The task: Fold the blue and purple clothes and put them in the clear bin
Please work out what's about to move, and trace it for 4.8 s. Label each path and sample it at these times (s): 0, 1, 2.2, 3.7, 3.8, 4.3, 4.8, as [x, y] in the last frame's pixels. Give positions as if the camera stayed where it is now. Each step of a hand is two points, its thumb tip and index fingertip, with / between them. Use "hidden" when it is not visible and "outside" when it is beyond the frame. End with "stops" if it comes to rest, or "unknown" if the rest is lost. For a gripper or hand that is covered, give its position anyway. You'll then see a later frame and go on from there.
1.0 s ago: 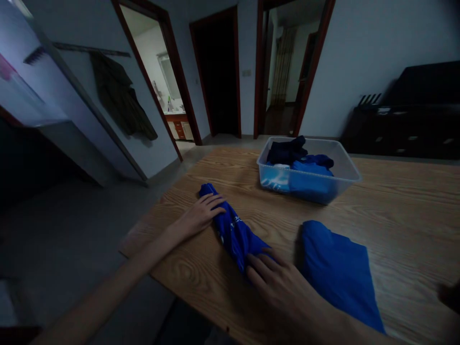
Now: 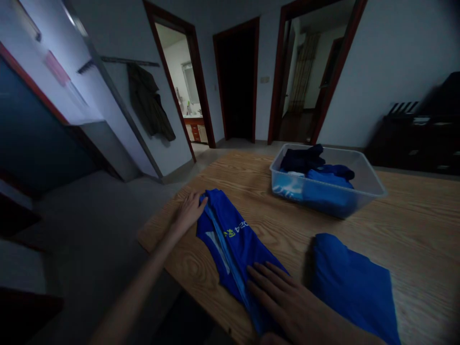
royal blue shirt with white print: [241, 254] [235, 276] [232, 230] [315, 273] [336, 288] [354, 292] [359, 300]
folded lighter blue shirt: [353, 286] [353, 286] [353, 286] [353, 286] [351, 280] [343, 249] [339, 231]
left hand: [205, 199]/[205, 192] [236, 246]/[245, 233] [234, 220]/[233, 202] [315, 225]/[312, 221] [334, 236]/[330, 231] [342, 259]/[324, 251] [357, 287]/[319, 246]
right hand: [262, 341]/[245, 285] [251, 339]/[246, 340] [240, 220]/[239, 201] [336, 228]/[324, 223] [357, 238]/[343, 233] [401, 290]/[395, 269] [384, 290]/[363, 273]

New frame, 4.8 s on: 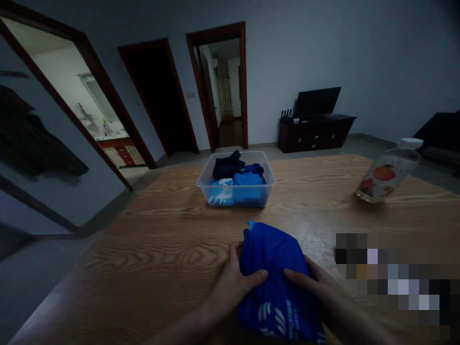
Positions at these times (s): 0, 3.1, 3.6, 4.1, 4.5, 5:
royal blue shirt with white print: [275, 278] [210, 179] [210, 178] [224, 187] [220, 190] [218, 195]
folded lighter blue shirt: [249, 228] [248, 181] [248, 180] [241, 195] [229, 221] [229, 221]
clear plastic bin: [236, 180] [236, 180] [234, 177] [236, 185] [234, 194] [239, 209]
left hand: [268, 270]/[247, 243] [253, 166]/[251, 160] [251, 167]/[250, 161] [244, 176]/[243, 172] [230, 191]/[232, 176] [223, 205]/[240, 185]

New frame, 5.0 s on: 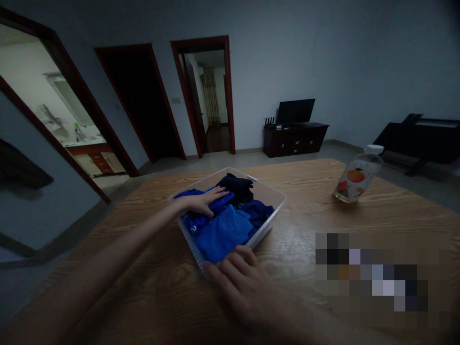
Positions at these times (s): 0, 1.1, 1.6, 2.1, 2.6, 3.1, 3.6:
royal blue shirt with white print: [205, 203] [215, 198] [211, 199] [210, 198] [232, 200] stops
clear plastic bin: [226, 218] [222, 227] [222, 227] [222, 227] [222, 223] [223, 222] [230, 218]
left hand: [210, 213]/[228, 192] [196, 214]/[201, 200] [199, 216]/[213, 187] [221, 206]/[219, 186] [251, 245]/[247, 236] [253, 257]/[246, 246] [238, 252]/[236, 262]

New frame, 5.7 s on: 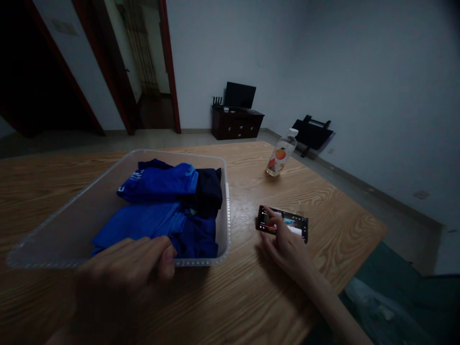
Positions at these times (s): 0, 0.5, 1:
left hand: [163, 249]/[161, 264] [163, 246]/[162, 261] [166, 245]/[171, 254]
right hand: [264, 232]/[265, 214] [294, 228]/[296, 214] [286, 267]/[276, 266]

